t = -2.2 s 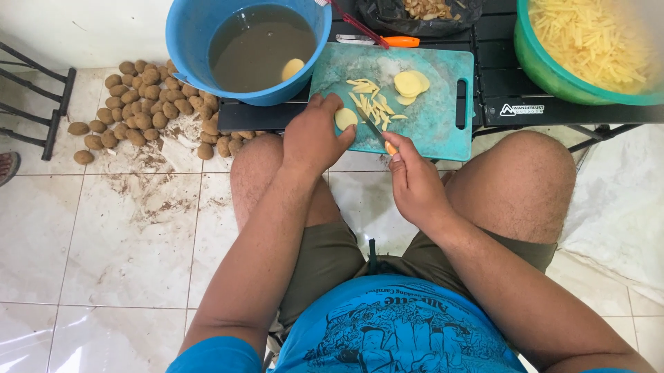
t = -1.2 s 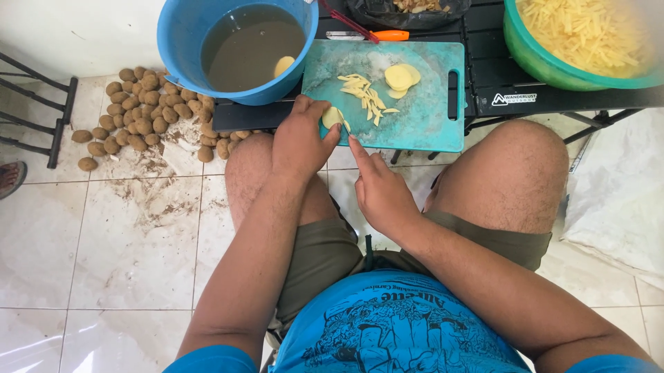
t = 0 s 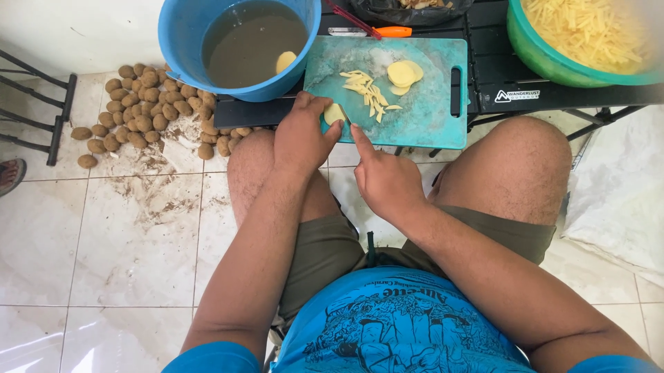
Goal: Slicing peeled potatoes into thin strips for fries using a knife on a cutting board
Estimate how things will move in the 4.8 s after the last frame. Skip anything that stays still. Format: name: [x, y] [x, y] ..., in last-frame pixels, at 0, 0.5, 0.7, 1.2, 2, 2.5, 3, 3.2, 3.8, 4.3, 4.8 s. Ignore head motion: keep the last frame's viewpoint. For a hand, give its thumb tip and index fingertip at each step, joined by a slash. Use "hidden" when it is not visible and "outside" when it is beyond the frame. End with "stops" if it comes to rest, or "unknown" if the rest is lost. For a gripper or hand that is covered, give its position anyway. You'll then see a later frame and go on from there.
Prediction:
small knife with orange patterned handle: [350, 123] [344, 117] [345, 119] [358, 115] [340, 113] [353, 116] [340, 117] [338, 115] [350, 118] [337, 119] [343, 125]
right hand: [365, 162]/[356, 128] [358, 158]/[351, 124] [361, 161]/[353, 129] [377, 159]/[369, 121] [355, 154]/[346, 119] [369, 161]/[362, 125] [354, 158]/[345, 123] [352, 154]/[344, 121] [366, 161]/[360, 127] [350, 163]/[341, 126] [360, 167]/[353, 134]

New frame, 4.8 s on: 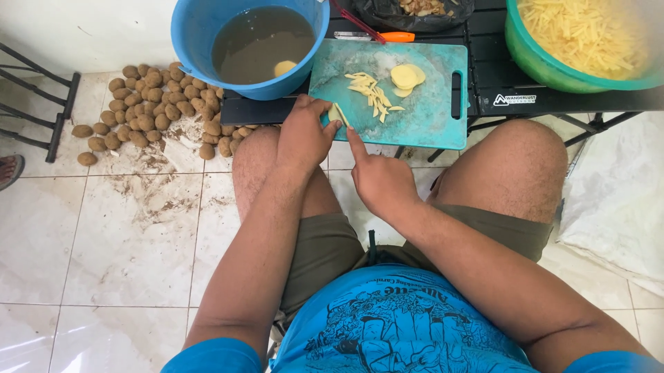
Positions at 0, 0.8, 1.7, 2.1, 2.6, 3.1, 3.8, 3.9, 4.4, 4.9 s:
small knife with orange patterned handle: [345, 123] [337, 113] [373, 110] [343, 120] [335, 113] [348, 121] [371, 132] [370, 131] [374, 133] [383, 141]
left hand: [335, 124]/[328, 107] [332, 124]/[326, 107] [332, 123]/[326, 108] [333, 127]/[327, 111] [329, 125]/[327, 111] [330, 126]/[327, 112] [338, 118]/[341, 108] [342, 126]/[346, 117] [346, 128]/[355, 117] [341, 121]/[351, 105]
right hand: [361, 165]/[355, 132] [349, 151]/[343, 121] [383, 149]/[378, 117] [360, 161]/[351, 127] [345, 152]/[338, 119] [364, 160]/[359, 127] [375, 150]/[375, 125] [375, 151]/[377, 127] [378, 152]/[381, 129] [395, 163]/[391, 147]

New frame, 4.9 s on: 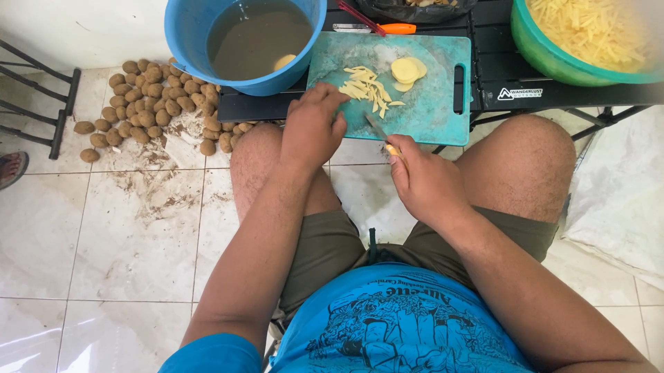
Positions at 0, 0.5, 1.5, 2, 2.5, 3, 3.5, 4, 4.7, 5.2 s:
small knife with orange patterned handle: [383, 137] [352, 125] [341, 124] [343, 123] [342, 122] [338, 113] [343, 114] [344, 112] [340, 114] [343, 124]
left hand: [339, 117]/[350, 100] [331, 126]/[328, 105] [333, 122]/[329, 117] stops
right hand: [395, 160]/[391, 143] [368, 147]/[353, 122] [357, 161]/[344, 129] [358, 159]/[346, 126] [358, 162]/[346, 127] [350, 153]/[340, 120] [358, 158]/[349, 121] [359, 153]/[351, 118] [354, 157]/[346, 123] [362, 164]/[354, 128]

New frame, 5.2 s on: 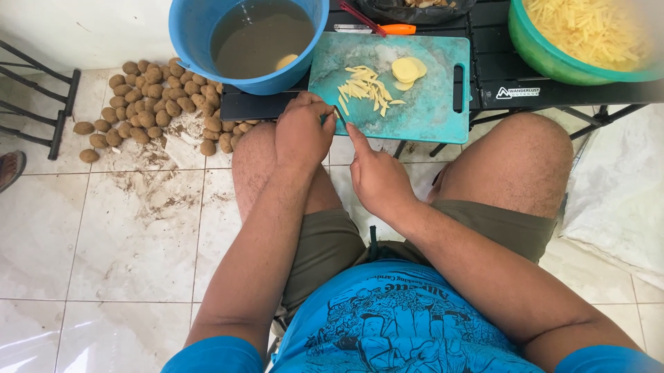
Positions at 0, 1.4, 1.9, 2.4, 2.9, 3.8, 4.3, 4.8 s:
small knife with orange patterned handle: [342, 121] [410, 76] [427, 75] [428, 84] [441, 80] [449, 77] [444, 75] [443, 77]
left hand: [331, 119]/[331, 114] [348, 108]/[345, 96] [349, 119]/[352, 106] [352, 124]/[360, 111] [349, 131]/[357, 119] [370, 132]/[357, 117] [384, 130]/[367, 105] [280, 77]/[361, 66]
right hand: [361, 161]/[353, 126] [427, 97]/[412, 72] [442, 102]/[427, 75] [445, 105]/[429, 77] [452, 102]/[439, 68] [454, 100]/[446, 72] [450, 98]/[442, 69] [448, 99]/[441, 69]

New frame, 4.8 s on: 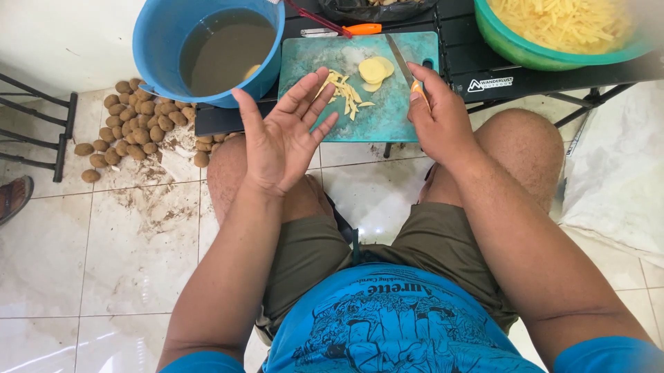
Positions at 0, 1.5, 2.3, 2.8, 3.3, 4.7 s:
small knife with orange patterned handle: [410, 78] [383, 88] [334, 123] [345, 137] [337, 141] [323, 124]
round peeled potato slice: [371, 69] [315, 115] [307, 119] stops
left hand: [231, 98]/[316, 77] [316, 106]/[310, 85] [323, 100]/[323, 113] [310, 126]/[292, 108] [311, 132]/[306, 107] [310, 132]/[304, 109]
right hand: [417, 101]/[408, 70] [389, 112]/[379, 79] [353, 140]/[339, 130] [356, 154]/[342, 122] [348, 162]/[335, 131] [342, 163]/[332, 127]

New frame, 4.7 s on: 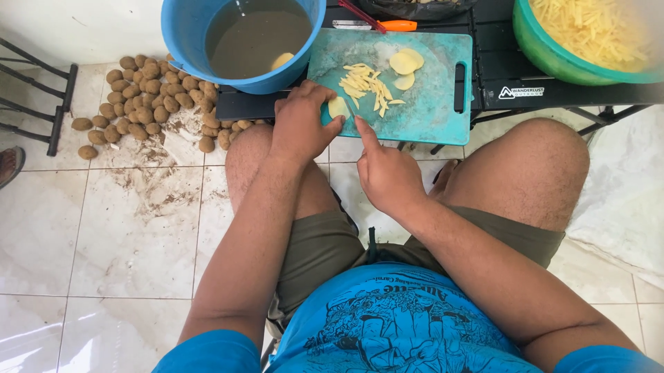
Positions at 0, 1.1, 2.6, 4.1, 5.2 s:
small knife with orange patterned handle: [355, 115] [356, 113] [340, 107] [334, 100] [334, 103]
right hand: [371, 156]/[363, 119] [372, 155]/[365, 119] [355, 147]/[348, 113] [347, 142]/[340, 107] [348, 142]/[343, 110]

